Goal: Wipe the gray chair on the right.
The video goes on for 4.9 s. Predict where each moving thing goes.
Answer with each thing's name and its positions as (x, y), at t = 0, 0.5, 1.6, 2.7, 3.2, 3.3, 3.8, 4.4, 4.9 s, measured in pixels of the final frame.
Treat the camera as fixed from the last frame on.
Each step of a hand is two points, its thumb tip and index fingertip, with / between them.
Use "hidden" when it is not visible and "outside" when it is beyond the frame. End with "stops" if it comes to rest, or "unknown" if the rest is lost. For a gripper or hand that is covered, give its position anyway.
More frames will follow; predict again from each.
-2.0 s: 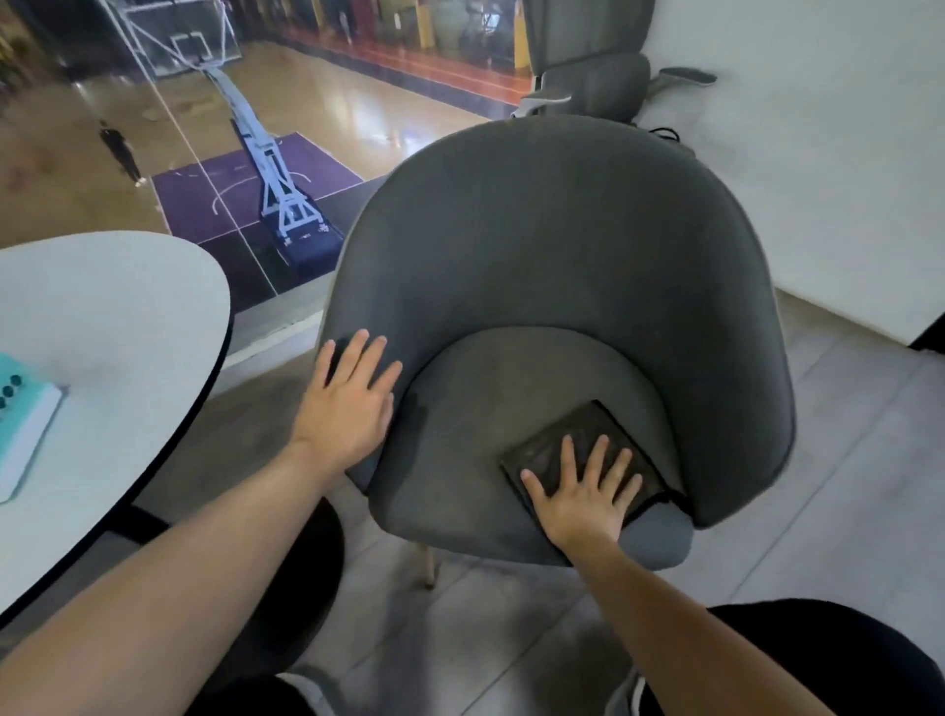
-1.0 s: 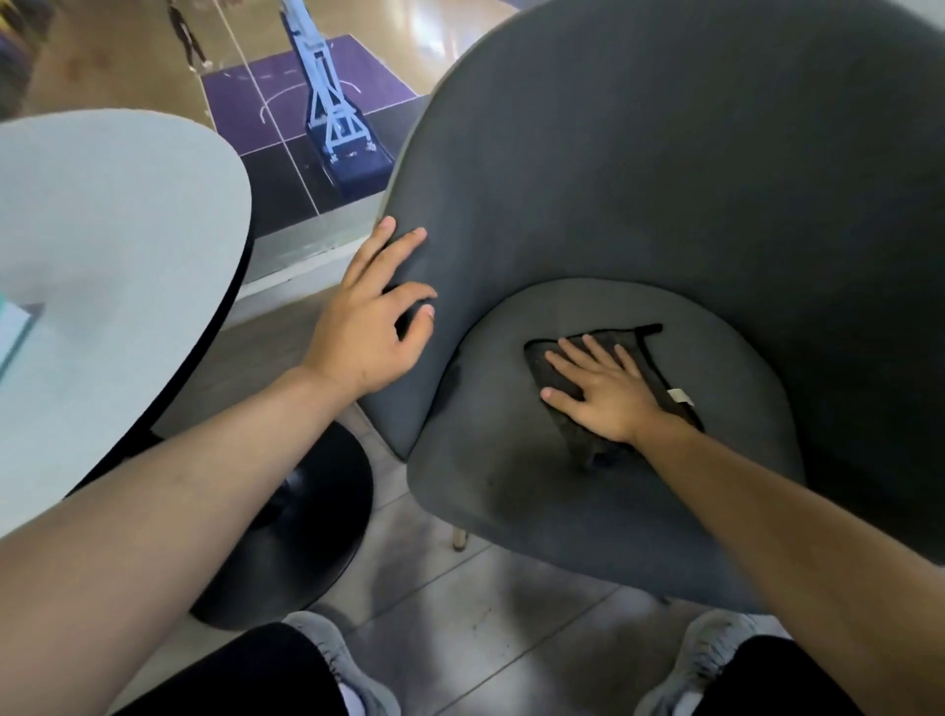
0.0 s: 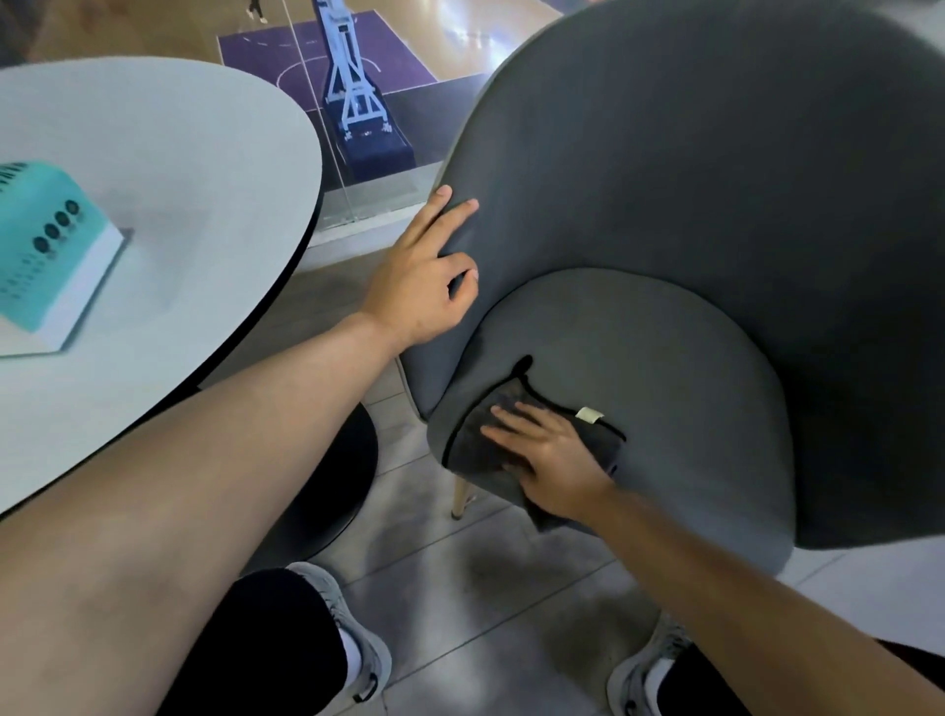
dark gray rag: (529, 443) (598, 366) (552, 409) (697, 325) (597, 292) (580, 291) (725, 329) (560, 307) (737, 368)
left hand: (471, 268)/(468, 285) (471, 267)/(467, 282) (468, 267)/(464, 278) (475, 269)/(473, 277) (472, 272)/(474, 279) (470, 272)/(471, 277) (473, 274)/(474, 279) (466, 270)/(471, 267) (472, 273)/(484, 236)
right hand: (511, 465)/(486, 430) (617, 363)/(595, 327) (565, 427)/(539, 396) (669, 323)/(682, 302) (571, 285)/(579, 270) (542, 280)/(559, 264) (715, 345)/(725, 326) (534, 312)/(539, 289) (696, 364)/(718, 344)

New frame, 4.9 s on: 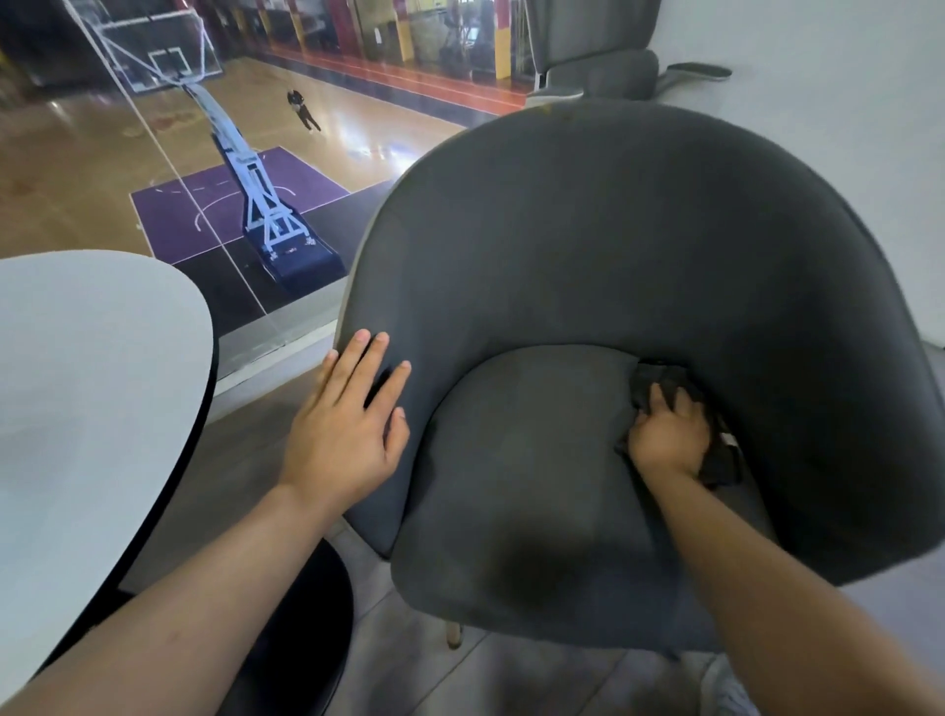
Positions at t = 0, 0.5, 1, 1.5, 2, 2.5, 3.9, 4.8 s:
dark gray rag: (679, 416) (493, 429) (661, 461) (508, 484) (651, 516) (456, 522) (435, 467) (450, 469)
left hand: (393, 403)/(398, 362) (385, 403)/(396, 373) (385, 400)/(395, 376) (381, 403)/(394, 378) (382, 402)/(395, 377) (382, 400)/(390, 378) (365, 404)/(379, 355) (379, 445)/(368, 373)
right hand: (641, 422)/(655, 396) (471, 457)/(473, 413) (622, 466)/(635, 428) (493, 505)/(487, 463) (592, 517)/(609, 487) (425, 567)/(417, 524) (413, 501)/(416, 448) (416, 502)/(435, 469)

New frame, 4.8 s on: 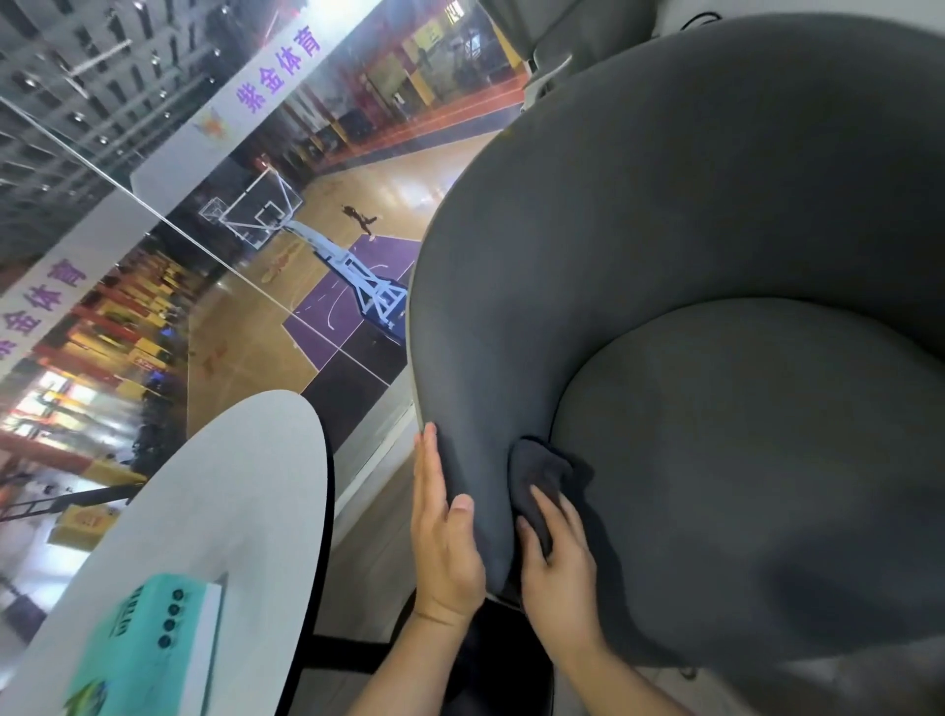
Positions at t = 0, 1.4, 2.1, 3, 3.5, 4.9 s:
dark gray rag: (543, 484) (547, 427) (545, 404) (552, 359) (436, 209) (553, 164)
left hand: (457, 488)/(434, 429) (445, 413)/(416, 369) (452, 405)/(423, 370) (434, 317)/(410, 286) (437, 316)/(410, 281) (484, 236)/(441, 212)
right hand: (522, 523)/(531, 488) (537, 454)/(542, 429) (526, 428)/(530, 400) (531, 388)/(542, 355) (460, 252)/(437, 218) (584, 170)/(558, 177)

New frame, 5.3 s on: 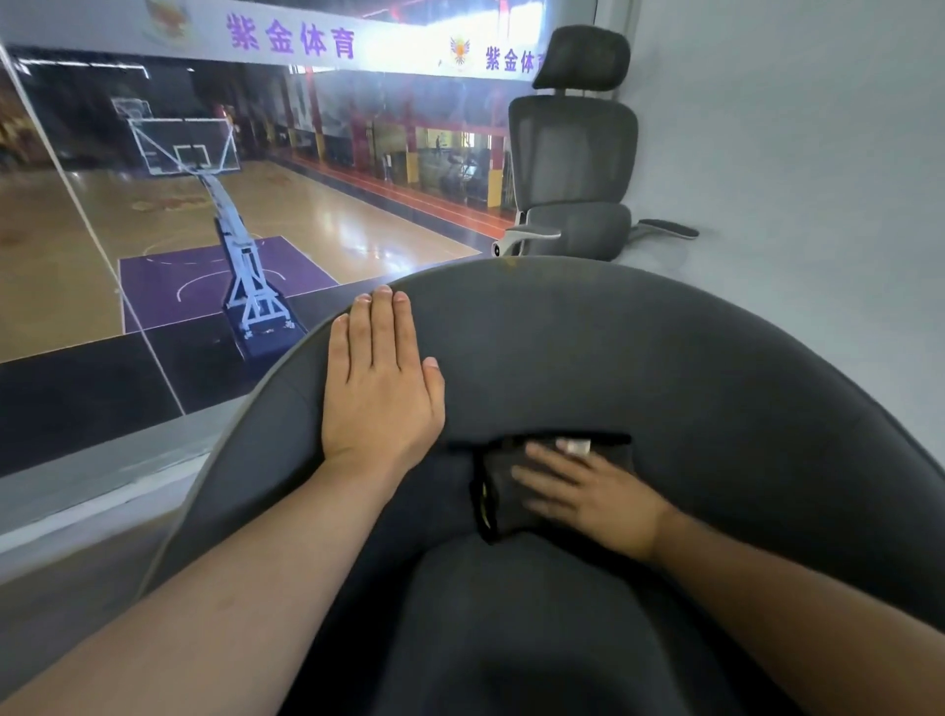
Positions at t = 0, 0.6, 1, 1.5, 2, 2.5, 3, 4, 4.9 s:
dark gray rag: (539, 481) (607, 337) (602, 508) (672, 449) (750, 340) (738, 583) (811, 692) outside outside
left hand: (424, 355)/(387, 295) (430, 356)/(388, 293) (437, 358)/(390, 296) (545, 589)/(525, 537) (589, 706)/(557, 670) (590, 711)/(561, 664) outside/(559, 669) outside outside
right hand: (564, 507)/(534, 497) (640, 389)/(591, 360) (626, 537)/(613, 529) (701, 507)/(663, 483) (753, 390)/(708, 361) (731, 619)/(717, 586) outside/(781, 694) outside outside

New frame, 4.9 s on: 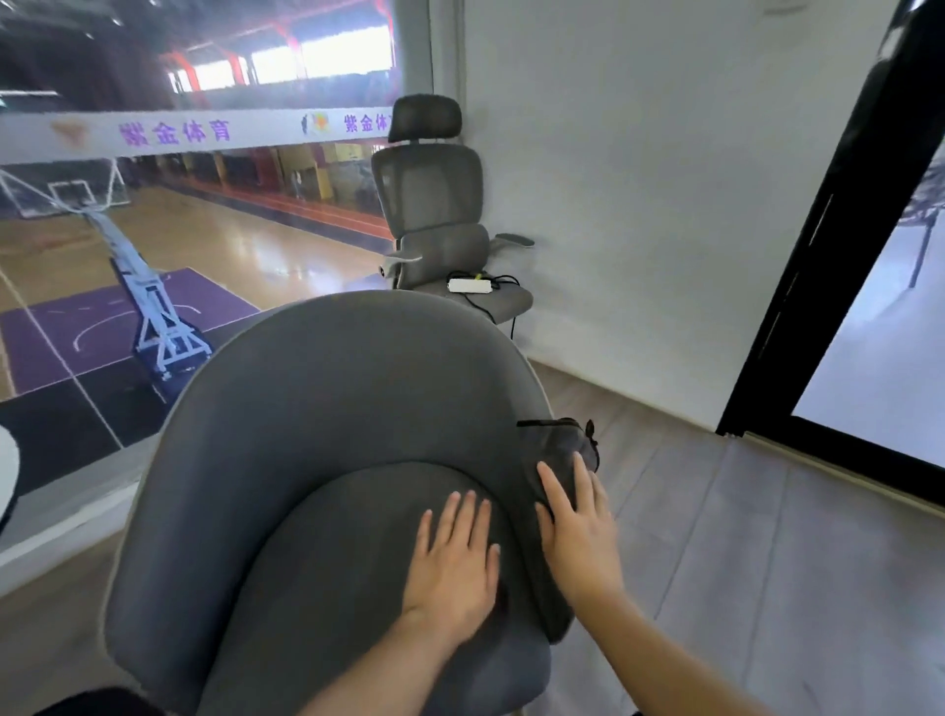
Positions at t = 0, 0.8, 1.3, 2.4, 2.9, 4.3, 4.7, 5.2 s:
dark gray rag: (558, 458) (476, 319) (372, 298) (328, 300) (160, 420) (343, 621) (342, 512) (230, 572)
left hand: (491, 551)/(478, 521) (359, 345)/(350, 317) (267, 352)/(243, 350) (202, 377)/(189, 369) (153, 530)/(130, 505) outside/(200, 676) (177, 603)/(145, 555) (155, 520)/(136, 473)
right hand: (541, 506)/(546, 467) (462, 328)/(468, 303) (351, 299)/(350, 282) (308, 295)/(311, 288) (137, 428)/(138, 423) (339, 619)/(329, 600) (346, 506)/(350, 494) (241, 597)/(206, 590)

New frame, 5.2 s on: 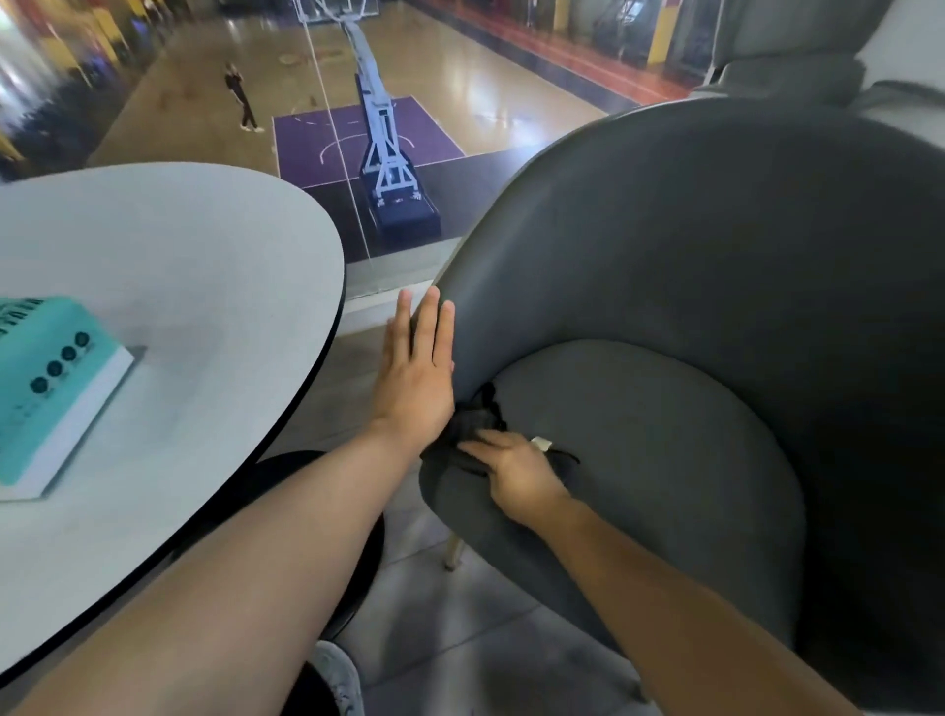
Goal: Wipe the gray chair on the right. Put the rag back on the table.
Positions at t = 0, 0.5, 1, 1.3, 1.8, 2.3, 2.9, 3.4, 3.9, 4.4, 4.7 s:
dark gray rag: (490, 440) (572, 527) outside (931, 452) (640, 428) (484, 436) hidden hidden hidden hidden hidden
gray upholstered armchair: (679, 376) (679, 376) (656, 377) (676, 392) (688, 448) hidden hidden hidden hidden hidden hidden
left hand: (443, 362)/(436, 304) (517, 457)/(529, 395) outside outside (600, 596)/(642, 517) (398, 479)/(394, 449) unknown
right hand: (498, 471)/(465, 447) (599, 529)/(556, 498) outside outside/(944, 408) (678, 448)/(633, 398) (544, 443)/(496, 366) unknown

